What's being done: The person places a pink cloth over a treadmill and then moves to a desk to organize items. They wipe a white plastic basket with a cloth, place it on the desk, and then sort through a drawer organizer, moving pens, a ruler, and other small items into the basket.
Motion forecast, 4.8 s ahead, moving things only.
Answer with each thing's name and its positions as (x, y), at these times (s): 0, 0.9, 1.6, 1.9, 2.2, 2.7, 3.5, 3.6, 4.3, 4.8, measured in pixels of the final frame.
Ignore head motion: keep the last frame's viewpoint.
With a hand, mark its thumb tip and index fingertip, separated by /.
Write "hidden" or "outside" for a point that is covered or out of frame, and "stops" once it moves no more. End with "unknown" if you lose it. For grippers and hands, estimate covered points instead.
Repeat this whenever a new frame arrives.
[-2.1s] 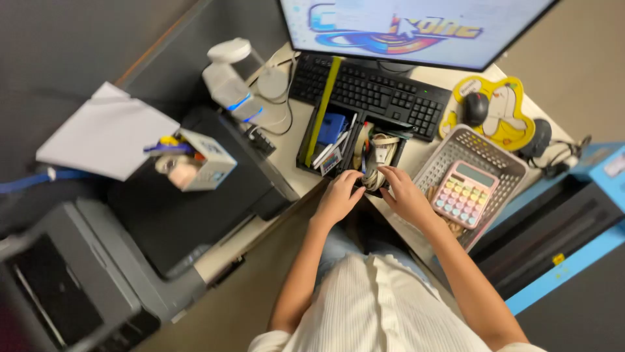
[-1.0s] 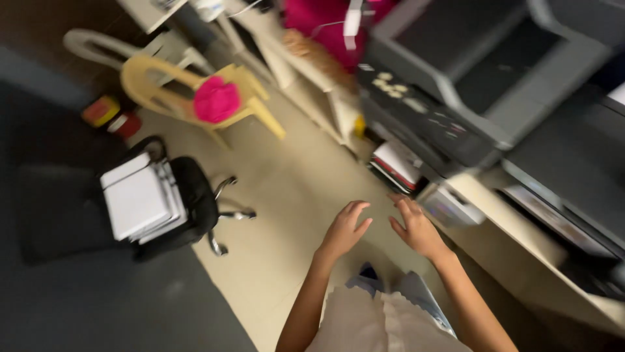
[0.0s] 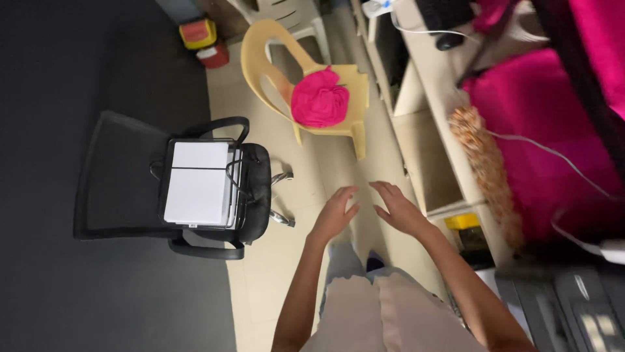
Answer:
pink cloth: (320, 101) (320, 101) (324, 87) (327, 78) (349, 78) (441, 139) outside outside outside outside
left hand: (359, 204)/(357, 188) (328, 116)/(328, 111) (329, 100)/(313, 89) (320, 72)/(314, 62) (353, 67)/(353, 67) (452, 121)/(468, 94) outside outside outside outside
right hand: (374, 209)/(371, 183) (344, 119)/(345, 119) (331, 73)/(325, 72) (340, 36)/(335, 32) (356, 72)/(358, 46) (465, 145)/(464, 137) outside outside outside outside

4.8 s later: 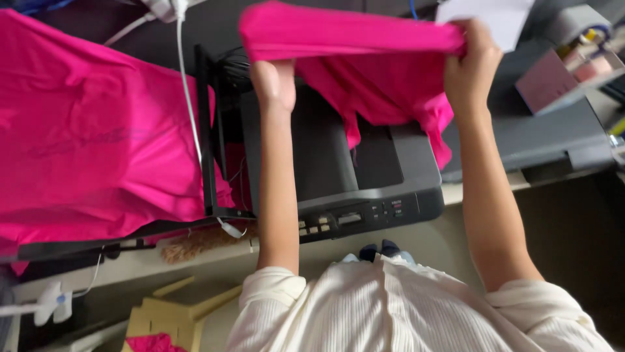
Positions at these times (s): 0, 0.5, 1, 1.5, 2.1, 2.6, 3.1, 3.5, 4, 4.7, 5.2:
pink cloth: (366, 64) (324, 104) (336, 135) (338, 136) (339, 148) (342, 155) (339, 153) (335, 150) (335, 150) (344, 148) (350, 149)
left hand: (252, 38)/(272, 21) (244, 140)/(234, 121) (270, 229)/(266, 205) (291, 178)/(274, 163) (281, 200)/(248, 199) (266, 232)/(250, 228) (267, 235)/(245, 229) (275, 169)/(247, 156) (276, 182)/(253, 165) (318, 216)/(306, 186) (348, 180)/(338, 157)
right hand: (456, 57)/(452, 37) (405, 122)/(391, 101) (420, 182)/(400, 173) (352, 211)/(332, 180) (356, 241)/(330, 229) (276, 190)/(263, 183) (236, 169)/(232, 166) (240, 128)/(230, 108) (282, 159)/(264, 128) (332, 207)/(319, 181) (374, 186)/(373, 154)

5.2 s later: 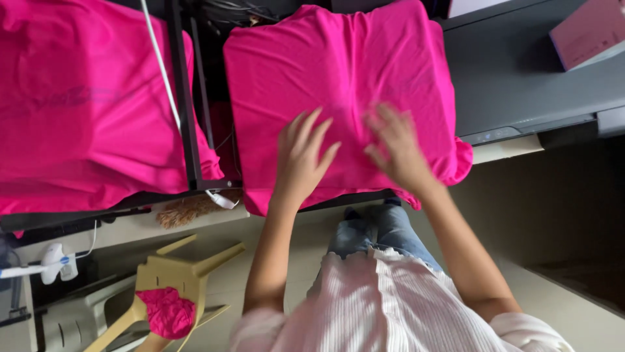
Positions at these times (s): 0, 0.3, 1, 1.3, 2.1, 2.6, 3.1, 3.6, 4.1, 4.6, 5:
pink cloth: (342, 108) (332, 113) (315, 125) (310, 125) (327, 133) (329, 130) (338, 130) (341, 121) (338, 109) (350, 110) (315, 171)
left hand: (338, 144)/(327, 118) (437, 79)/(437, 56) (434, 41)/(428, 29) (421, 40)/(421, 23) (380, 5)/(370, 9) (279, 27)/(274, 38) (259, 68)/(227, 54) (278, 167)/(258, 150) (336, 230)/(332, 220) (302, 266)/(299, 261) (276, 318)/(270, 313)
right hand: (367, 150)/(367, 115) (441, 114)/(450, 96) (452, 101)/(440, 102) (447, 76)/(437, 75) (418, 21)/outside (352, 41)/(355, 16) (316, 94)/(305, 58) (327, 195)/(311, 169) (363, 231)/(355, 217) (347, 250)/(343, 245) (289, 318)/(274, 312)

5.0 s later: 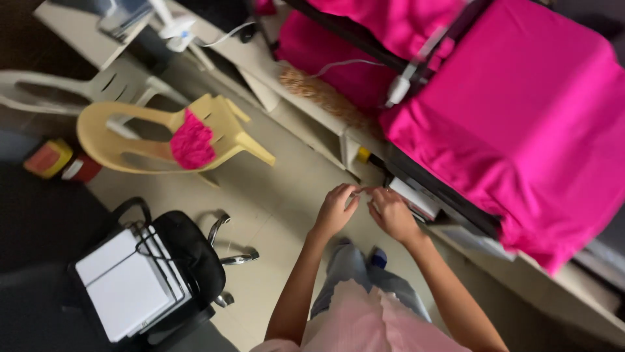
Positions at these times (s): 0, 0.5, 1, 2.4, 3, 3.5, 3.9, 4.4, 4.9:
round white plastic basket: hidden hidden outside outside outside (264, 52) (354, 187) (442, 346) outside
left hand: (358, 197)/(358, 190) (244, 161)/(243, 153) (200, 93)/(200, 86) (232, 9)/outside (187, 42)/(183, 35) (261, 83)/(263, 77) (334, 188)/(342, 184) (408, 300)/(418, 305) outside
right hand: (369, 207)/(365, 191) (246, 161)/(235, 144) (207, 94)/(195, 73) (236, 27)/(252, 2) (206, 55)/(207, 39) (269, 99)/(273, 92) (335, 213)/(342, 211) (396, 338)/(406, 343) outside

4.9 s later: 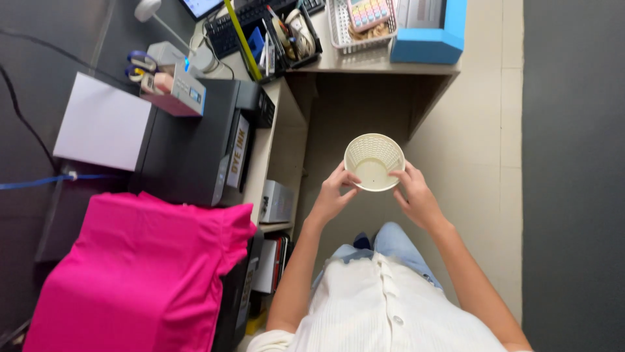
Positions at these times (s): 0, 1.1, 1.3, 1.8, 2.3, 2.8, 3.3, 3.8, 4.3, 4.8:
round white plastic basket: (374, 162) outside outside outside outside outside outside outside outside outside
pink calculator: (368, 12) outside outside outside outside outside stops
beige wiping cloth: (369, 32) (369, 32) (369, 32) hidden hidden hidden hidden (367, 3) (361, 5) outside
left hand: (357, 191)/(357, 183) outside outside outside outside outside outside outside outside outside
right hand: (394, 191)/(391, 174) (368, 8)/outside outside (366, 11)/(356, 2) outside outside outside (367, 1)/outside outside outside

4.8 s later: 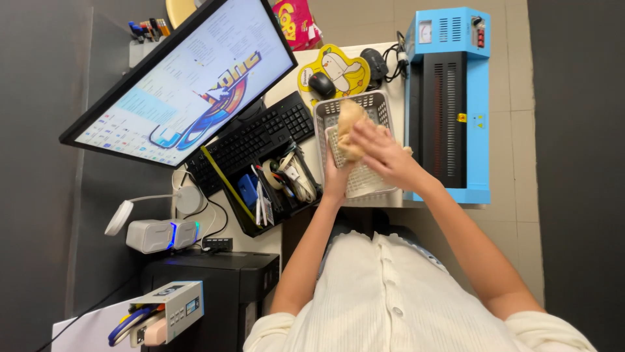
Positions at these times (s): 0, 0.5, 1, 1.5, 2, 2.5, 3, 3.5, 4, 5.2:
round white plastic basket: (359, 164) (367, 155) (409, 201) (387, 183) (383, 179) (414, 215) (384, 181) (402, 213) (379, 230) (376, 236)
beige wiping cloth: (353, 129) (403, 147) (443, 208) (424, 166) (353, 214) (398, 231) (364, 211) (436, 150) (371, 194) (399, 210)
left hand: (358, 157)/(339, 131) (376, 153)/(353, 138) (413, 216)/(380, 159) (362, 201)/(375, 187) (349, 206)/(358, 191) (387, 228)/(392, 206) (339, 206)/(359, 184) (340, 215)/(366, 197) (362, 230)/(360, 233) (361, 232)/(366, 235)
right hand: (361, 159)/(350, 133) (393, 181)/(381, 157) (436, 154)/(409, 157) (426, 172)/(425, 153) (360, 230)/(355, 212) (369, 202)/(361, 192) (375, 237)/(368, 216) (423, 198)/(412, 183) (371, 218)/(362, 208) (408, 204)/(403, 187)

